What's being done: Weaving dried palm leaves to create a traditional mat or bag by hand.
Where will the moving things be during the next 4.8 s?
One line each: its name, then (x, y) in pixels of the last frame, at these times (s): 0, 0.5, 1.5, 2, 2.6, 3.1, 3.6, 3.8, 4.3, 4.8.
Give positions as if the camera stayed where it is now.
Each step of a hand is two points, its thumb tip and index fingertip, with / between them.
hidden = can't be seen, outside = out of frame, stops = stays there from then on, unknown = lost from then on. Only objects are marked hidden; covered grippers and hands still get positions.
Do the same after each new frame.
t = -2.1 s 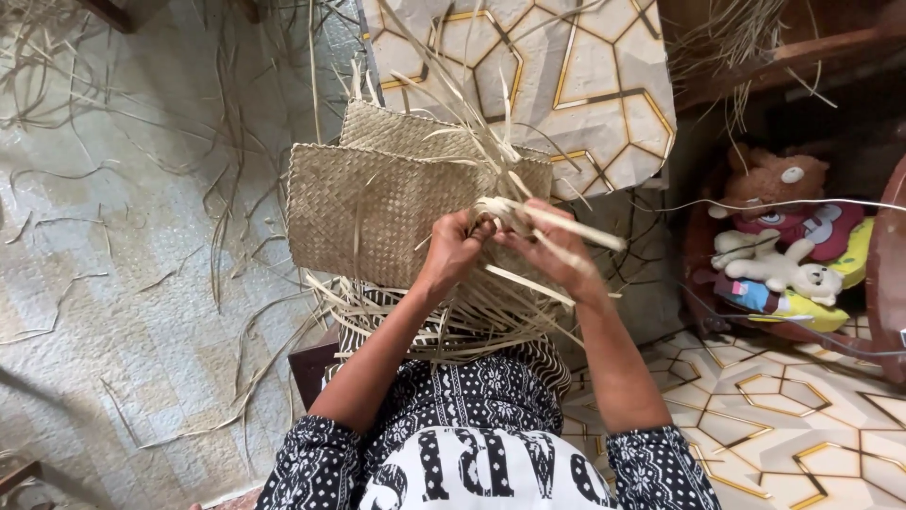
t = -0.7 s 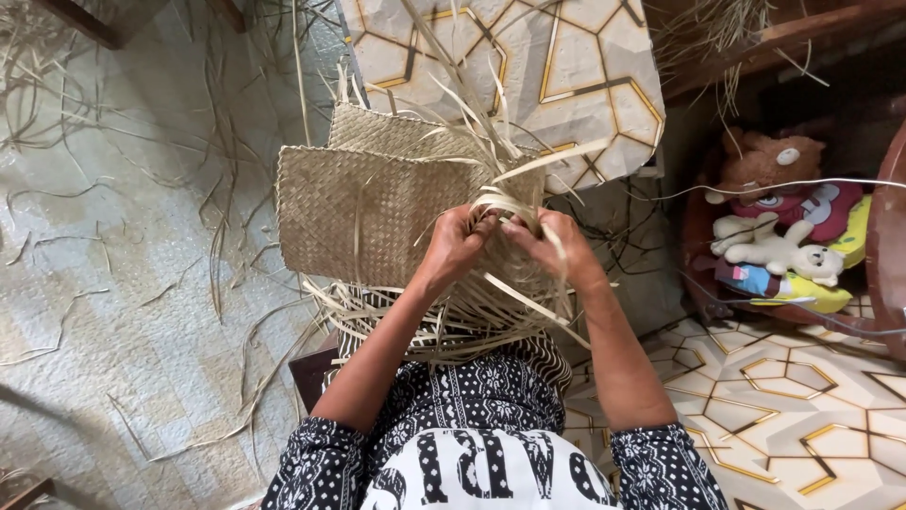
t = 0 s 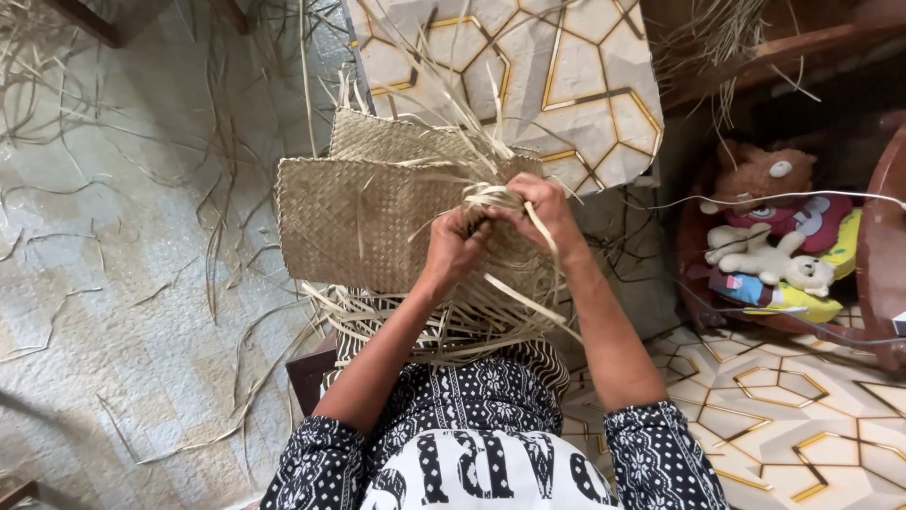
left hand: (492, 232)/(493, 227) (500, 221)/(498, 226) (499, 221)/(496, 224) (502, 219)/(497, 226) (499, 221)/(497, 222) (308, 86)/(304, 96) (9, 96)/outside (367, 191)/(357, 171) (508, 288)/(536, 253) (500, 236)/(510, 218)
right hand: (491, 215)/(508, 211) (519, 227)/(543, 228) (497, 202)/(502, 189) (512, 236)/(520, 214) (508, 264)/(514, 221) (517, 269)/(519, 227) (521, 277)/(516, 221) (515, 272)/(516, 225) (499, 206)/(497, 203) (498, 209)/(498, 206)

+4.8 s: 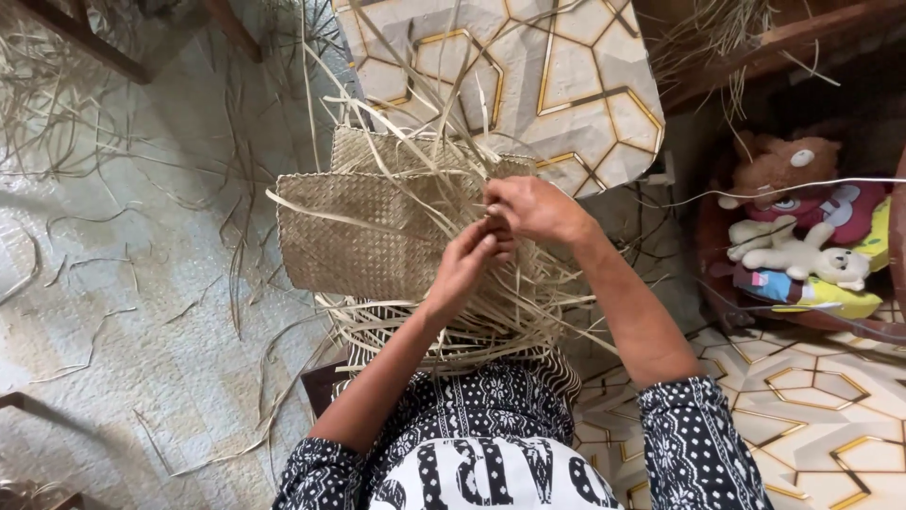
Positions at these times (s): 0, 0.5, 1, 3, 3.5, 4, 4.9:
partly woven palm leaf mat: (409, 231) (405, 234) (401, 236) (397, 247) (398, 244) (402, 231) (408, 226)
left hand: (496, 242)/(506, 223) (481, 227)/(489, 237) (464, 336)/(467, 334) (437, 322)/(437, 281) (425, 288)/(432, 282) (357, 261)/(366, 257) (443, 260)/(444, 264)
right hand: (492, 215)/(493, 212) (475, 268)/(475, 268) (495, 244)/(495, 234) (487, 314)/(485, 313) (468, 267)/(468, 267) (457, 229)/(466, 225) (479, 230)/(483, 227)

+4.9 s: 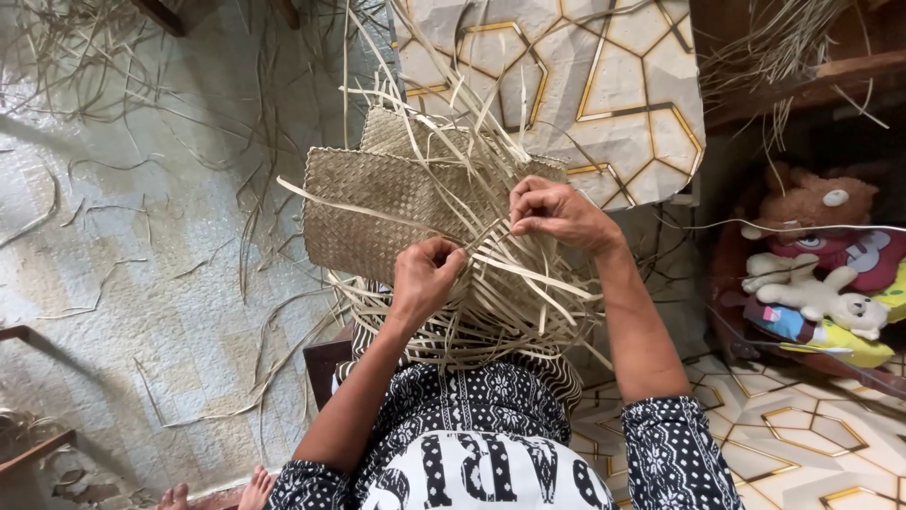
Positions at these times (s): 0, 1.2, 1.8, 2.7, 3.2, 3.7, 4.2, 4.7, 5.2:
left hand: (465, 258)/(465, 261) (467, 269)/(469, 269) (464, 278)/(467, 278) (463, 274)/(473, 270) (461, 266)/(468, 269) (473, 266)/(474, 273) (472, 264)/(475, 276) (472, 268)/(476, 263) (479, 260)/(484, 258)
right hand: (508, 233)/(512, 230) (474, 241)/(485, 239) (466, 266)/(463, 252) (486, 282)/(482, 282) (480, 289)/(482, 290) (481, 302)/(489, 302) (488, 271)/(494, 266) (471, 259)/(465, 260) (477, 249)/(484, 240)

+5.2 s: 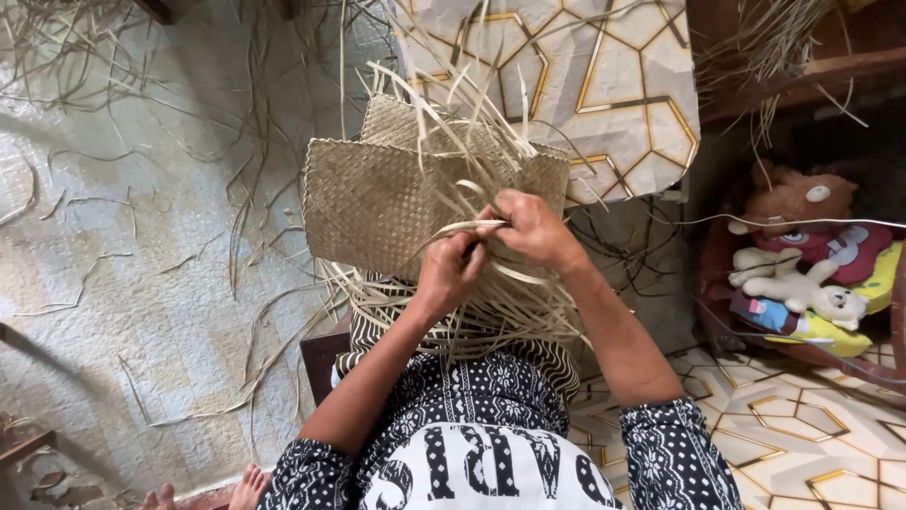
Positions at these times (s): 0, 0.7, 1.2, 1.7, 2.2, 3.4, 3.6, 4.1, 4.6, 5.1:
left hand: (482, 248)/(486, 246) (492, 244)/(492, 254) (492, 243)/(494, 255) (492, 236)/(489, 251) (492, 245)/(497, 249) (500, 239)/(494, 253) (503, 241)/(503, 253) (510, 234)/(513, 238) stops
right hand: (480, 237)/(487, 228) (500, 252)/(516, 257) (506, 256)/(519, 242) (486, 242)/(490, 229) (502, 256)/(513, 255) (504, 228)/(506, 220) (510, 243)/(521, 238) (519, 240)/(532, 240) (504, 234)/(509, 228) (506, 217)/(520, 217)

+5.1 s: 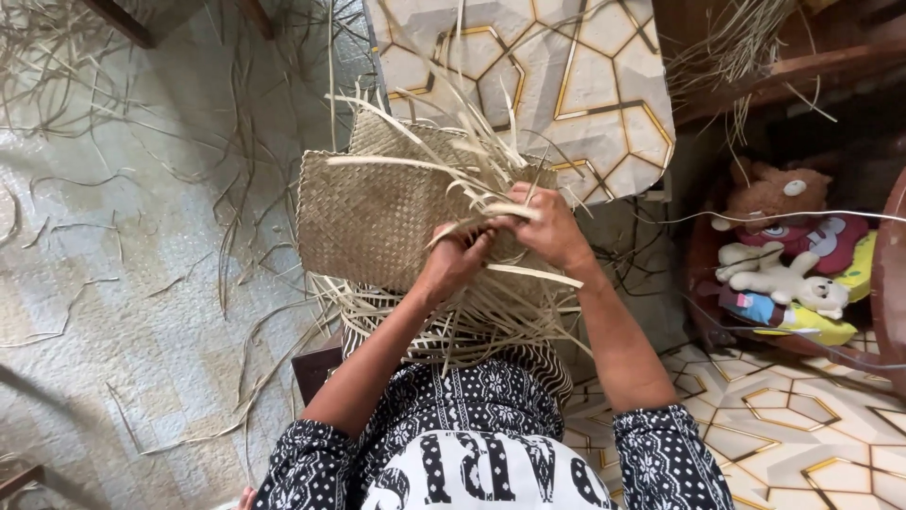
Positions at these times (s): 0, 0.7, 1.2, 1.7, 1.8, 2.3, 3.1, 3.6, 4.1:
left hand: (492, 243)/(497, 246) (497, 235)/(505, 237) (513, 242)/(507, 252) (494, 232)/(498, 236) (492, 233)/(498, 236) (501, 228)/(508, 232) (506, 223)/(500, 230) (506, 217)/(515, 213) (500, 227)/(511, 231)
right hand: (488, 223)/(502, 223) (505, 244)/(514, 250) (496, 233)/(502, 233) (503, 226)/(511, 224) (504, 233)/(512, 230) (514, 233)/(528, 239) (514, 214)/(512, 210) (527, 227)/(539, 239) (528, 206)/(523, 205)

